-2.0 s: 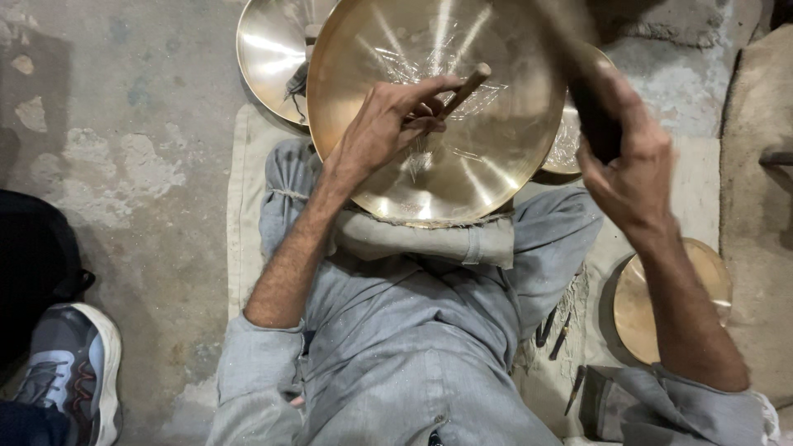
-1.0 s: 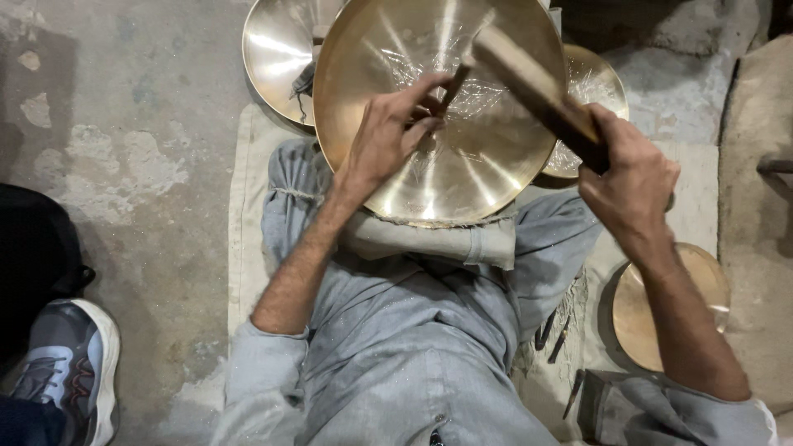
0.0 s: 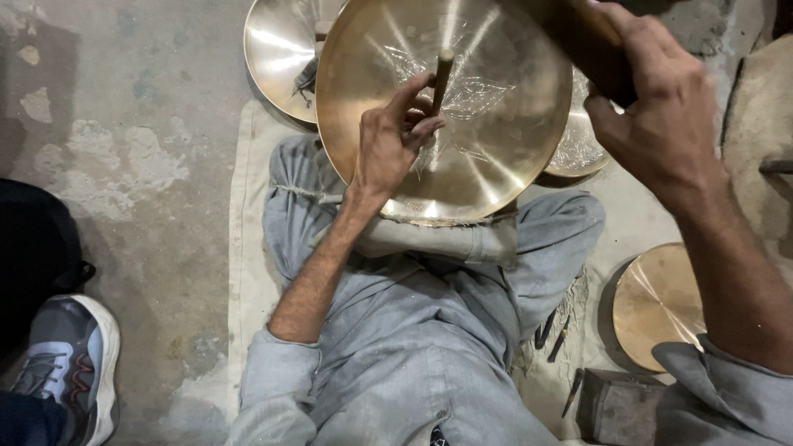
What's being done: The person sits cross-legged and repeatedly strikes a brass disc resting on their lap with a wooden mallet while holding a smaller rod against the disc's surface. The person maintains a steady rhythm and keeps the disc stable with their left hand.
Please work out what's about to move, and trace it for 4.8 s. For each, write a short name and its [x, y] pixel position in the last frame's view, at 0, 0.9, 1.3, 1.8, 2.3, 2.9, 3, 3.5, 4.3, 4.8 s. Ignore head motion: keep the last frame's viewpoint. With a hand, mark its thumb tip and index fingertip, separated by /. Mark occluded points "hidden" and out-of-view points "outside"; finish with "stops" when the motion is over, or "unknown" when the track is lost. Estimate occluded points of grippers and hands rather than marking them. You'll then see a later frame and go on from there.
wooden mallet stick: [592, 47] [583, 75] [567, 90] [562, 114] [583, 73] [597, 54] [582, 68] [587, 55] [663, 172] [602, 85]
small engraving rod: [440, 87] [462, 92] [467, 101] [477, 105] [448, 90] [437, 88] [438, 91] [363, 96] [428, 49] [471, 68]
left hand: [440, 118]/[433, 75] [445, 117]/[453, 81] [445, 126]/[465, 88] [447, 133]/[473, 94] [436, 117]/[445, 77] [439, 122]/[425, 76] [440, 123]/[431, 83] [384, 110]/[357, 81] [437, 88]/[427, 33] [460, 91]/[486, 46]
right hand: [605, 86]/[600, 21] [636, 126]/[622, 52] [618, 136]/[616, 83] [594, 161]/[600, 113] [624, 123]/[631, 69] [620, 89]/[601, 35] [603, 99]/[590, 65] [561, 103]/[585, 75] [541, 200]/[563, 181] [568, 160]/[603, 116]

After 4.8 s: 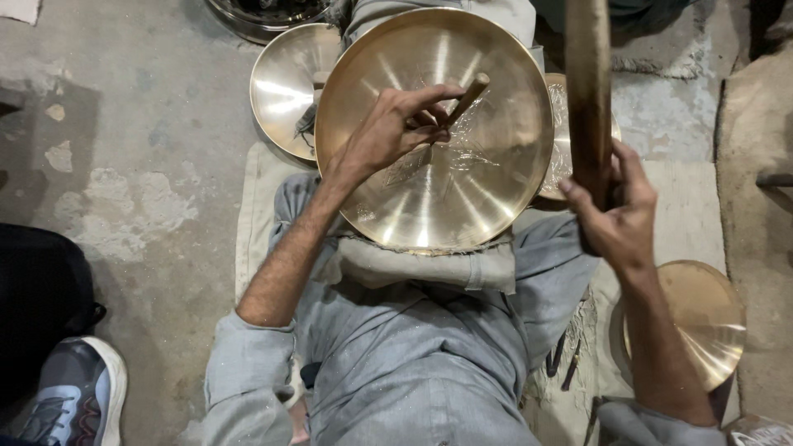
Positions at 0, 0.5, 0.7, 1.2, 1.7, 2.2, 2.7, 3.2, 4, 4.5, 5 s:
wooden mallet stick: [590, 111] [594, 94] [584, 95] [597, 87] [602, 93] [591, 95] [570, 89] [563, 86] [572, 72] [546, 68] [530, 77]
small engraving rod: [463, 103] [464, 107] [464, 106] [467, 106] [464, 109] [464, 108] [462, 110] [459, 109] [450, 108] [448, 110] [444, 114]
left hand: [454, 124]/[475, 82] [452, 124]/[475, 91] [452, 125]/[473, 89] [449, 129]/[471, 92] [446, 127]/[466, 94] [448, 132]/[466, 99] [448, 132]/[463, 102] [444, 125]/[462, 95] [436, 134]/[447, 99] [437, 136]/[445, 101] [430, 142]/[439, 106]
right hand: [564, 183]/[594, 141] [598, 157]/[619, 100] [604, 151]/[616, 100] [595, 147]/[606, 83] [591, 142]/[609, 82] [600, 138]/[611, 81] [596, 138]/[596, 80] [595, 131]/[592, 75] [590, 109]/[583, 55] [575, 101]/[562, 51] [579, 100]/[560, 62]

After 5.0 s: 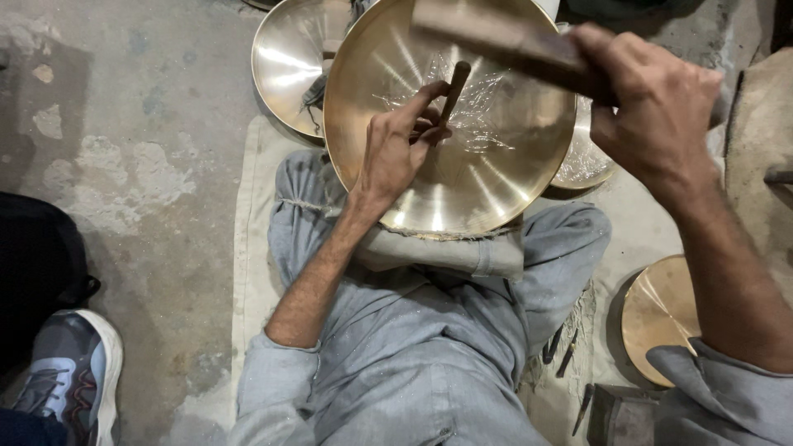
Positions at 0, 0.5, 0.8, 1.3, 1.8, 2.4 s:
wooden mallet stick: [545, 58] [550, 63] [556, 73] [609, 52] [570, 52] [611, 38]
small engraving rod: [452, 94] [451, 98] [448, 102] [459, 76] stops
left hand: [436, 124]/[448, 85] [438, 129]/[447, 88] [442, 115]/[450, 78] [452, 102]/[461, 60] [458, 107]/[463, 62] [453, 103]/[459, 65]
right hand: [594, 85]/[578, 43] [592, 86]/[582, 46] [613, 106]/[595, 55] [604, 101]/[634, 42] [639, 87]/[622, 32] [612, 71]/[613, 8]

